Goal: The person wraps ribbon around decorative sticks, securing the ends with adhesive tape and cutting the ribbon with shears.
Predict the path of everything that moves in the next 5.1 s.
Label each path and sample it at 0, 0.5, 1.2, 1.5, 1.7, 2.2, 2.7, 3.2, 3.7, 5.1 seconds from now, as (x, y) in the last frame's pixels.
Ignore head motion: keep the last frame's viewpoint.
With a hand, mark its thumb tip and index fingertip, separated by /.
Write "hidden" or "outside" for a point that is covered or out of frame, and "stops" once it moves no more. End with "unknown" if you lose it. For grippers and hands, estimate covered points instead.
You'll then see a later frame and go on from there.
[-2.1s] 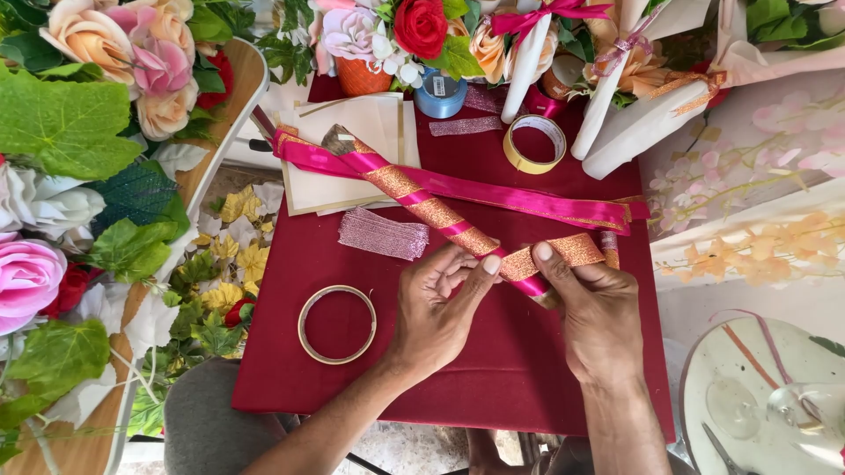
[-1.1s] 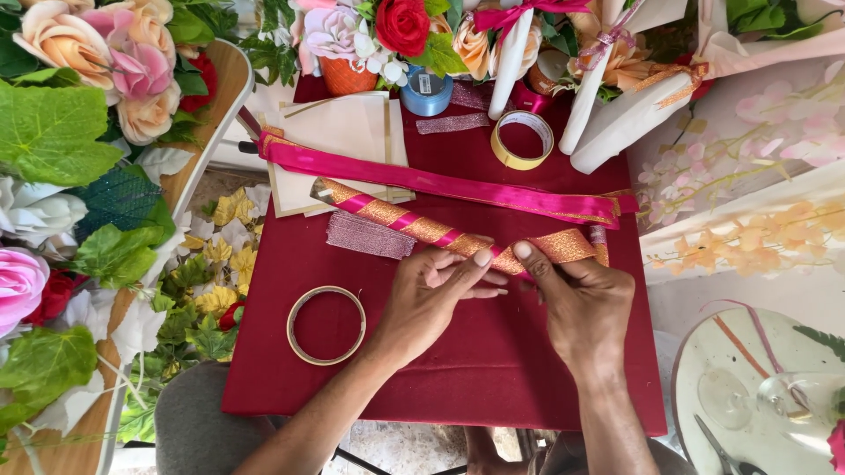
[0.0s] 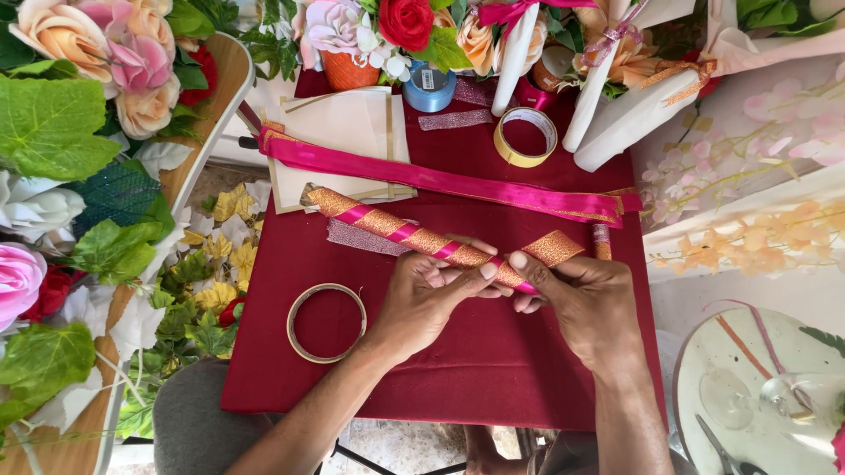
stick wrapped in pink and gold ribbon: (425, 241) (421, 249) (417, 254) (416, 255) (417, 256) (423, 256) (415, 259) (411, 264) (422, 254) (406, 265)
left hand: (495, 276)/(500, 256) (504, 274)/(499, 257) (503, 283)/(498, 260) (499, 286)/(496, 262) (499, 289)/(497, 264) (499, 276)/(498, 271) (500, 284)/(494, 271) (500, 298)/(499, 274) (497, 280)/(496, 258) (500, 306)/(498, 279)
right hand: (514, 260)/(522, 284) (508, 260)/(516, 271) (526, 267)/(532, 286) (517, 265)/(523, 284) (511, 265)/(517, 294) (505, 261)/(520, 294) (517, 263)/(518, 283) (511, 269)/(515, 291) (509, 261)/(512, 276) (509, 269)/(503, 282)

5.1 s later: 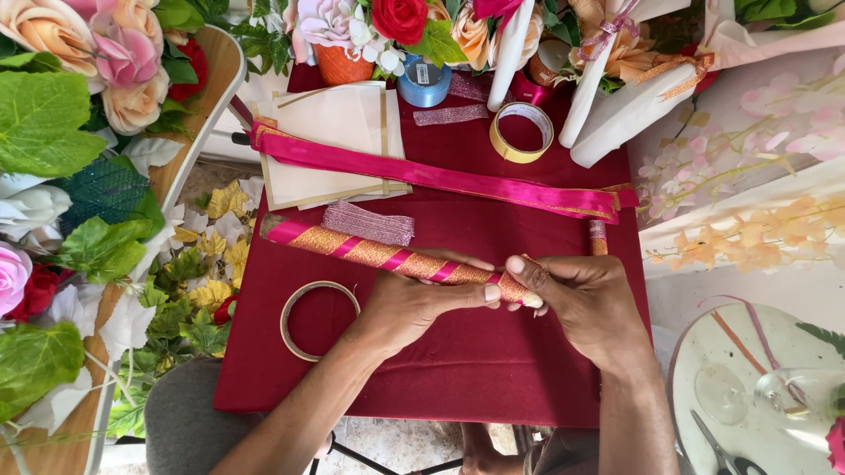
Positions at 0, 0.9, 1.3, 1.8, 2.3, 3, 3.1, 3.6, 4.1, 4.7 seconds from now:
stick wrapped in pink and gold ribbon: (401, 261) (405, 255) (394, 257) (389, 261) (383, 256) (380, 252) (378, 254) (380, 260) (378, 260) (386, 259)
left hand: (497, 302)/(495, 275) (497, 277)/(490, 268) (497, 286)/(489, 268) (494, 299)/(491, 271) (487, 297)/(483, 265) (490, 278)/(478, 251) (491, 284)/(478, 257) (492, 283)/(479, 258) (490, 280)/(476, 253) (501, 287)/(486, 266)
right hand: (505, 265)/(499, 278) (501, 266)/(497, 278) (517, 267)/(515, 268) (514, 270)/(513, 270) (509, 275)/(504, 278) (497, 293)/(500, 253) (507, 286)/(506, 254) (511, 284)/(508, 262) (505, 285)/(501, 259) (695, 457)/(679, 457)

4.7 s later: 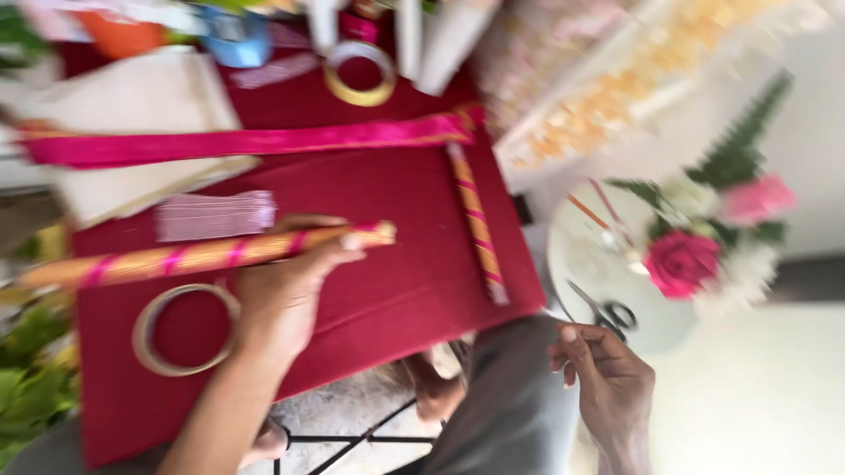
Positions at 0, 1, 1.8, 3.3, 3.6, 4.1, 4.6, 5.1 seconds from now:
stick wrapped in pink and gold ribbon: (211, 255) (262, 251) (250, 265) (251, 279) (253, 277) (331, 346) (150, 359) (55, 368)
left hand: (356, 242)/(336, 225) (361, 249)/(345, 236) (394, 263)/(377, 246) (391, 276)/(374, 255) (389, 273)/(373, 255) (377, 272)/(404, 275) (62, 196)/(151, 205) outside/(5, 198)
right hand: (571, 329)/(562, 333) (656, 353)/(651, 364) (468, 289)/(462, 283) (426, 258)/(407, 254) (414, 273)/(411, 257) (445, 239)/(426, 232) (260, 264)/(250, 231) (213, 270)/(194, 251)

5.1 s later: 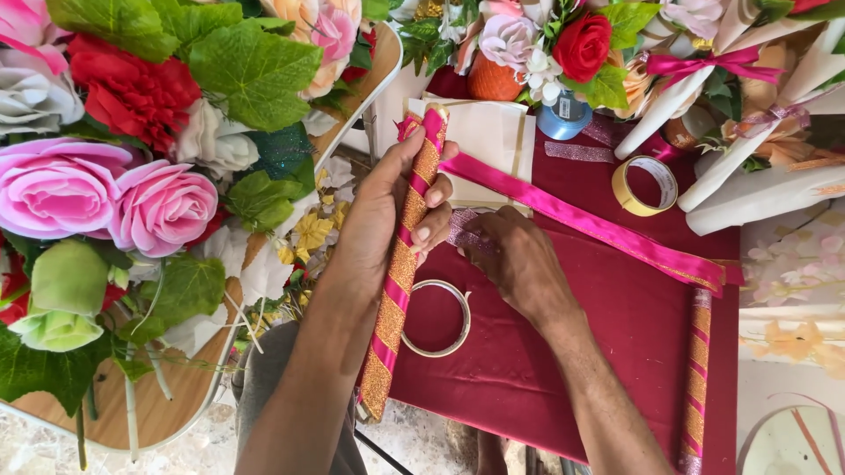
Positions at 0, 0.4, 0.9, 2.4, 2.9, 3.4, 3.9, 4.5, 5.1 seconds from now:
stick wrapped in pink and gold ribbon: (403, 264) (421, 268) (515, 301) (523, 310) (522, 309) (511, 312) (503, 307) (541, 298) (540, 308)
short pink glitter ribbon strip: (473, 231) (488, 237) (609, 296) (629, 332) (635, 340) (626, 341) (622, 311) (633, 316) (629, 329)
left hand: (419, 134)/(458, 149) (440, 144)/(476, 166) (592, 212)/(598, 242) (637, 312)/(647, 301) (646, 323)/(642, 334) (627, 321)/(631, 322) (619, 306)/(603, 311) (622, 313)/(630, 309) (616, 320)/(623, 322)
right hand: (471, 254)/(467, 234) (473, 259)/(469, 240) (612, 304)/(618, 287) (628, 313)/(631, 321) (625, 320)/(623, 324) (619, 322)/(621, 327) (674, 349)/(662, 346) outside outside

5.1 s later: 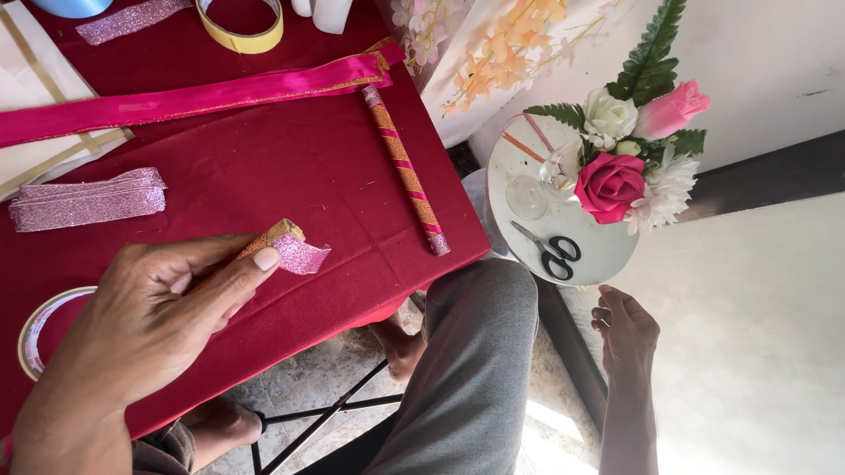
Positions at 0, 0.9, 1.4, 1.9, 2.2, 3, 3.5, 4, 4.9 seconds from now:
stick wrapped in pink and gold ribbon: (152, 336) (153, 341) (141, 355) (135, 357) (139, 356) (148, 350) (195, 338) (204, 346) (207, 348)
short pink glitter ribbon strip: (300, 255) (308, 266) (295, 286) (292, 288) (296, 286) (290, 261) (265, 210) (259, 201) (251, 207)
left hand: (267, 264)/(297, 248) (304, 274)/(292, 314) (297, 288)/(239, 334) (295, 287)/(210, 331) (292, 292)/(261, 324) (276, 274)/(284, 273) (241, 224)/(281, 259) (204, 193)/(276, 251) (207, 192)/(260, 262)
right hand: (601, 288)/(600, 292) (542, 267)/(538, 278) (294, 282)/(292, 277) (291, 291)/(297, 281) (297, 283)/(287, 273) (291, 266)/(271, 254) (277, 250)/(248, 216) (266, 217)/(274, 228) (260, 212)/(282, 231)

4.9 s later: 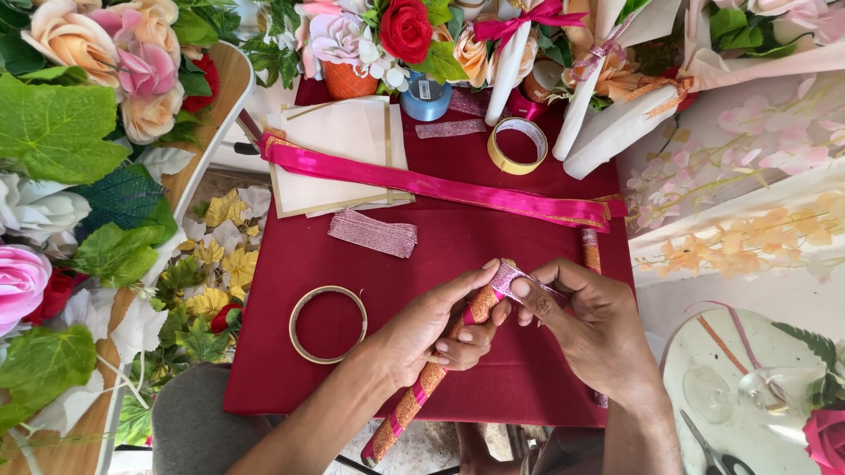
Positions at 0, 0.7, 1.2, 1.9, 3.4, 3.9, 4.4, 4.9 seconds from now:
left hand: (497, 262)/(498, 322) (517, 297)/(529, 324) (511, 298)/(507, 317) (502, 282)/(508, 313) (506, 283)/(497, 340) (490, 269)/(473, 326) (487, 271)/(470, 330) (484, 275)/(468, 333)
right hand: (517, 288)/(519, 307) (527, 286)/(519, 269) (521, 281)/(513, 266) (525, 281)/(524, 291) (516, 293)/(508, 273) (521, 288)/(521, 298) (516, 289)/(514, 300) (511, 292)/(506, 297)

